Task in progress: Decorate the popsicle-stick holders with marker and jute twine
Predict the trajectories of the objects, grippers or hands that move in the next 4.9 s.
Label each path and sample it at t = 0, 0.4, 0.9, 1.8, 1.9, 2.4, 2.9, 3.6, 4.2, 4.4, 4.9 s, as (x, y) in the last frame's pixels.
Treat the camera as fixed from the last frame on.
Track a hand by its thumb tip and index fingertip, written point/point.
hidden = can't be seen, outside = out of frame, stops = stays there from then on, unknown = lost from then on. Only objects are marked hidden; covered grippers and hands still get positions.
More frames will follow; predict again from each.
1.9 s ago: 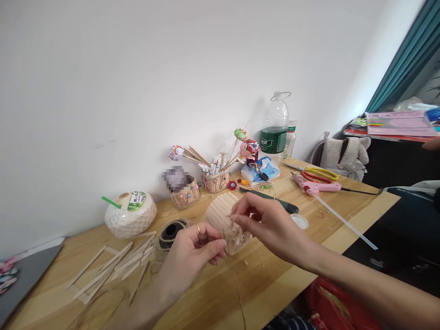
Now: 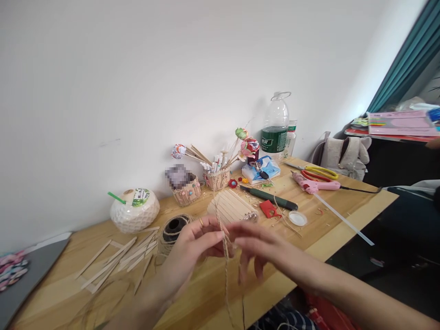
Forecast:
braided jute twine strand: (225, 244) (214, 242) (218, 234) (227, 237) (229, 235) (234, 234) (244, 237) (224, 238) (205, 224) (216, 232) (223, 234)
left hand: (227, 232)/(227, 235) (220, 226)/(219, 228) (222, 231)/(220, 233) (227, 235)/(217, 229) (227, 237)/(217, 229) (234, 242)/(228, 249) (241, 250)/(234, 262) (230, 233)/(230, 240) (208, 215)/(204, 220) (218, 224)/(212, 231) (226, 234)/(219, 228)
right hand: (235, 238)/(225, 234) (237, 277)/(231, 286) (240, 222)/(232, 223) (230, 225)/(226, 231) (229, 217)/(230, 221) (241, 180)/(242, 182) (254, 177)/(253, 177) (235, 221)/(228, 214) outside (232, 259)/(223, 256) (225, 220)/(234, 219)

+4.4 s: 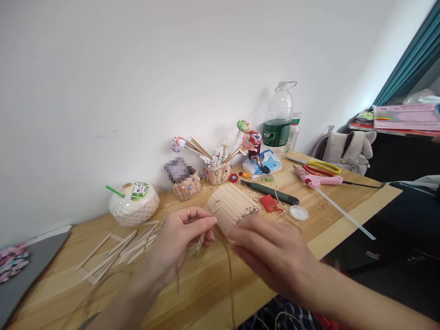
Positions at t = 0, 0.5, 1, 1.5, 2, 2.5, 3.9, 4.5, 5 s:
braided jute twine strand: (217, 227) (224, 229) (227, 230) (229, 233) (232, 231) (238, 231) (213, 225) (220, 231) (225, 234)
left hand: (219, 219)/(213, 226) (227, 229)/(220, 223) (228, 231)/(221, 230) (227, 230)/(220, 230) (233, 237)/(226, 234) (232, 241)/(230, 248) (219, 216)/(220, 224) (226, 230)/(225, 231) (226, 231)/(217, 228)
right hand: (233, 255)/(224, 251) (227, 215)/(235, 214) (242, 221)/(236, 226) (233, 224)/(233, 230) (243, 184)/(249, 193) (261, 176)/(269, 180) unknown

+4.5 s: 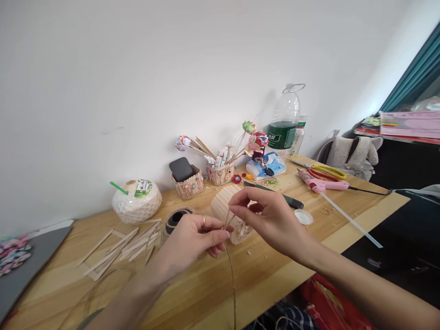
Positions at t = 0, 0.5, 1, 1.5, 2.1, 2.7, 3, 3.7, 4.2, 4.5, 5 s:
braided jute twine strand: (226, 233) (231, 236) (233, 235) (238, 232) (237, 235) (227, 230) (218, 228) (229, 236) (229, 234) (231, 238) (235, 233)
left hand: (233, 231)/(231, 232) (233, 233)/(222, 229) (235, 240)/(224, 232) (234, 241)/(237, 233) (231, 223)/(242, 242) (230, 222)/(231, 234) (224, 216)/(225, 226) (233, 232)/(230, 246) (229, 229)/(231, 234) (231, 230)/(225, 233) (234, 236)/(232, 237)
right hand: (233, 205)/(233, 213) (239, 227)/(236, 234) (245, 208)/(249, 214) (258, 187)/(265, 196) (261, 198)/(255, 191) (227, 260)/(223, 279) (226, 311)/(234, 324) (235, 216)/(241, 213) (240, 231)/(236, 235) (232, 241)/(233, 239) (249, 204)/(256, 214)

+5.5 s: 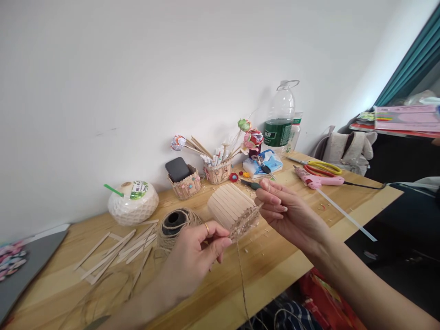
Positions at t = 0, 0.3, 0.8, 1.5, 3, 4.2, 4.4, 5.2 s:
braided jute twine strand: (238, 230) (242, 232) (235, 238) (219, 235) (231, 233) (230, 225) (226, 223) (236, 234)
left hand: (230, 238)/(229, 246) (235, 243)/(232, 245) (237, 240)/(229, 242) (223, 220)/(222, 226) (226, 232)/(227, 221) (225, 230)/(221, 223) (225, 232)/(222, 225) (235, 243)/(230, 241)
right hand: (262, 186)/(268, 190) (262, 187)/(266, 187) (250, 226)/(242, 215) (226, 305)/(234, 320) (243, 227)/(238, 228) (237, 212)/(236, 216) (243, 189)/(248, 194) (251, 182)/(253, 190)

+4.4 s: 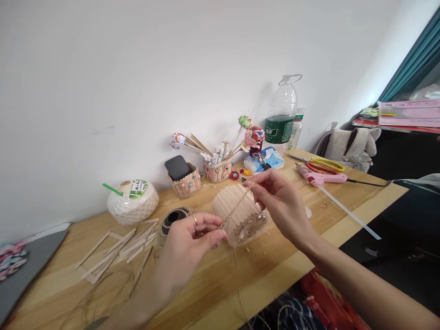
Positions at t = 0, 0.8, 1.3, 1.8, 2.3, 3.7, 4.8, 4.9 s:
braided jute twine strand: (227, 223) (237, 234) (224, 234) (214, 231) (225, 230) (230, 234) (234, 231) (230, 234)
left hand: (226, 233)/(222, 225) (236, 243)/(231, 241) (232, 234)/(228, 237) (223, 224)/(219, 227) (232, 239)/(225, 228) (229, 235)/(219, 225) (235, 235)/(242, 238) (233, 233)/(239, 235)
right hand: (244, 188)/(249, 193) (252, 180)/(254, 189) (235, 228)/(224, 225) (228, 297)/(233, 313) (240, 217)/(223, 220) (235, 221)/(236, 230) (254, 199)/(243, 189) (251, 213)/(239, 197)

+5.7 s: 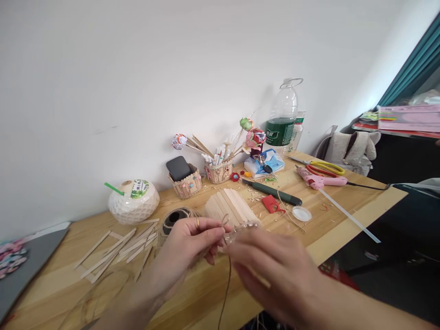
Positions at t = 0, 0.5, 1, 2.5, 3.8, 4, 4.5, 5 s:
braided jute twine strand: (226, 237) (228, 240) (235, 238) (244, 230) (229, 244) (224, 246) (215, 245) (221, 241)
left hand: (230, 229)/(233, 234) (234, 241)/(231, 234) (233, 242)/(227, 233) (235, 238)/(236, 256) (240, 243)/(239, 249) (234, 233)/(234, 237) (226, 224)/(228, 224) (232, 232)/(232, 228)
right hand: (237, 267)/(226, 262) (246, 225)/(257, 238) (251, 233)/(243, 243) (277, 176)/(284, 184) (238, 202)/(227, 193) (239, 239)/(231, 246) (228, 268)/(237, 291) (248, 236)/(236, 230)

